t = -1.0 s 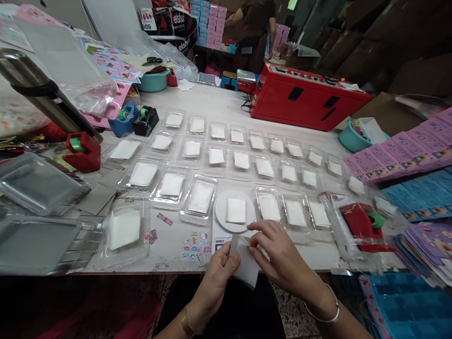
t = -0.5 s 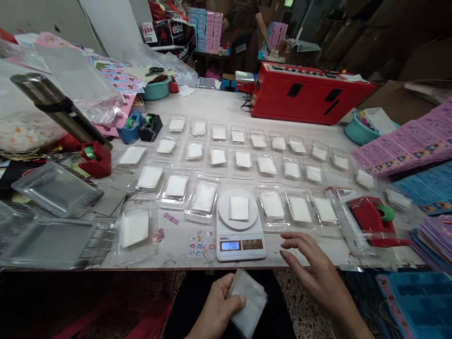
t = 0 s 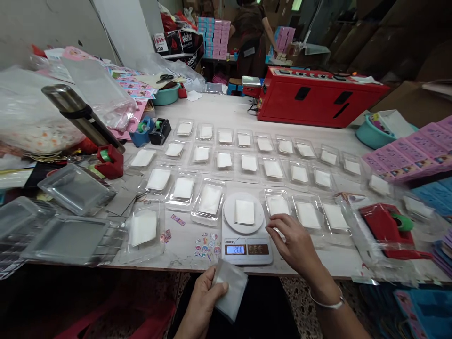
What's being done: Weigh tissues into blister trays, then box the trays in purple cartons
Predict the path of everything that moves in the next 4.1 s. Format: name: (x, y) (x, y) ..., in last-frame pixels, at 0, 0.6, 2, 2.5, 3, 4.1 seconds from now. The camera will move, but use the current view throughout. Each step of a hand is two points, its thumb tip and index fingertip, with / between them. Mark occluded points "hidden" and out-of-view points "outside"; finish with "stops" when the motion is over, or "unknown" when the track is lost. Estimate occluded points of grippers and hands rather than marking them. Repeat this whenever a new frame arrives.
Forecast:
handful of thin white tissue sheets: (230, 288) (245, 263) (236, 254) (220, 246) (213, 241) (237, 249)
single translucent tissue sheet: hidden hidden (243, 211) (252, 211) (251, 213) hidden
left hand: (230, 283)/(233, 273) (244, 259)/(248, 255) (236, 249)/(239, 241) (222, 240)/(222, 233) (216, 235)/(215, 228) (227, 233)/(232, 230)
right hand: (269, 226)/(266, 228) (246, 204)/(245, 207) (248, 204)/(245, 207) (255, 202)/(251, 206) (254, 209)/(250, 213) (244, 234)/(238, 238)

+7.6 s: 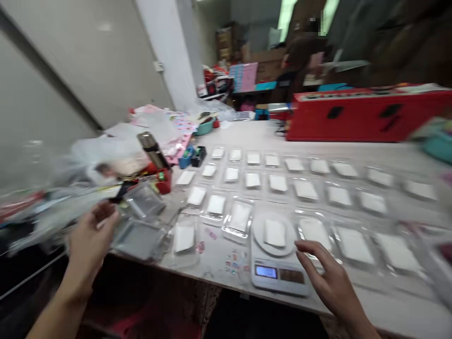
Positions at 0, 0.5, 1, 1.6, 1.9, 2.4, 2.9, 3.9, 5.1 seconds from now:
clear plastic blister tray: (140, 239) (140, 239) (140, 239) (142, 234) (140, 237) (144, 239) (147, 237) (227, 280) (215, 248)
left hand: (126, 204)/(121, 203) (267, 279)/(263, 262) (127, 232)/(117, 227) (135, 262)/(131, 253) (149, 261)/(135, 253) (166, 248)/(132, 253) (168, 243)/(131, 249) (219, 276)/(214, 249) (219, 276)/(220, 250)
right hand: (303, 257)/(298, 250) (311, 255)/(307, 242) (243, 255)/(243, 259) (142, 254)/(148, 251) (145, 252)/(154, 252) (150, 229)/(157, 227) (160, 226)/(162, 226) (236, 291)/(244, 259) (281, 232)/(282, 224)

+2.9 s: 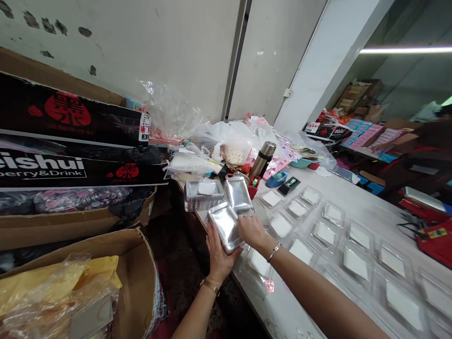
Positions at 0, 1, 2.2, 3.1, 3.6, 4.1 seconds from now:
small square stack of white tissues: outside outside outside outside (310, 315) (298, 310)
clear plastic blister tray: (227, 226) outside (293, 303) (289, 301) (300, 316) (287, 310)
left hand: (240, 247)/(212, 225) outside/(284, 300) (279, 338)/(298, 312) (272, 336)/(295, 313) outside/(293, 313) outside/(286, 319)
right hand: (239, 225)/(238, 226) outside outside outside (309, 316)/(313, 314) (295, 309)/(294, 290)

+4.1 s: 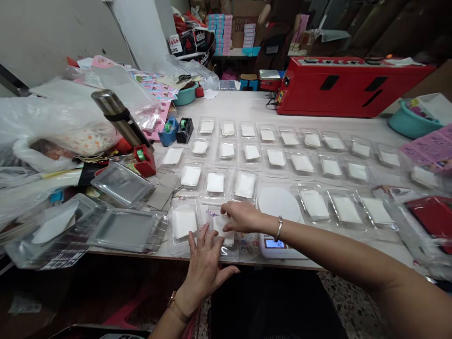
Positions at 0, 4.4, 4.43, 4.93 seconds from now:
left hand: (234, 265)/(224, 240) outside outside outside
right hand: (225, 228)/(222, 216) outside outside outside

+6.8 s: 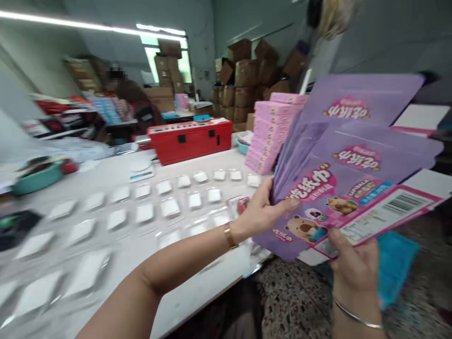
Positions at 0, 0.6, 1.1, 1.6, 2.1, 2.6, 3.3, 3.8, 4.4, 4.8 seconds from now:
stack of flat purple cartons: (346, 174) (76, 322) (70, 325) outside (60, 338) (69, 331) outside outside outside (62, 331)
purple printed carton: hidden hidden hidden (94, 291) (73, 304) (224, 315) outside outside hidden hidden
left hand: (299, 201)/(288, 182) outside/(50, 329) outside/(46, 313) outside/(59, 333) outside/(55, 328) outside/(52, 331) outside/(28, 324) unknown
right hand: (322, 225)/(332, 212) outside/(114, 308) outside/(136, 271) outside/(115, 279) (98, 268)/(106, 273) (281, 301)/(288, 295) outside outside (89, 326)/(132, 264) (102, 328)/(134, 268)

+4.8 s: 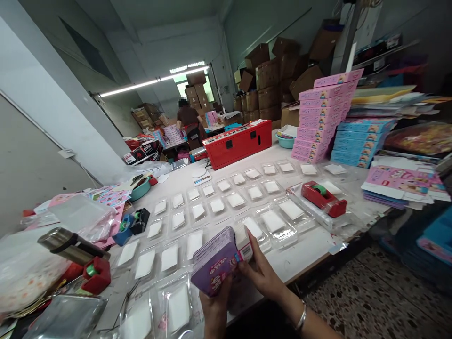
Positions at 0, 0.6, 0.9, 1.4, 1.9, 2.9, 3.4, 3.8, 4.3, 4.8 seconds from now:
stack of flat purple cartons: (220, 262) (240, 261) (246, 269) (242, 299) (235, 314) (234, 280) (236, 278) stops
purple printed carton: hidden hidden hidden hidden hidden hidden hidden (237, 271) (224, 285) (220, 280)
left hand: (228, 275)/(221, 268) (199, 246)/(203, 230) (224, 265)/(229, 243) (228, 301)/(226, 281) (224, 313)/(220, 304) unknown
right hand: (242, 264)/(247, 229) (267, 249)/(259, 265) (273, 253)/(267, 250) (258, 295)/(260, 260) (251, 308)/(250, 274) (239, 270)/(244, 247) (244, 270)/(242, 248) (250, 266)/(248, 255) (235, 287)/(232, 236) (229, 286)/(226, 246)

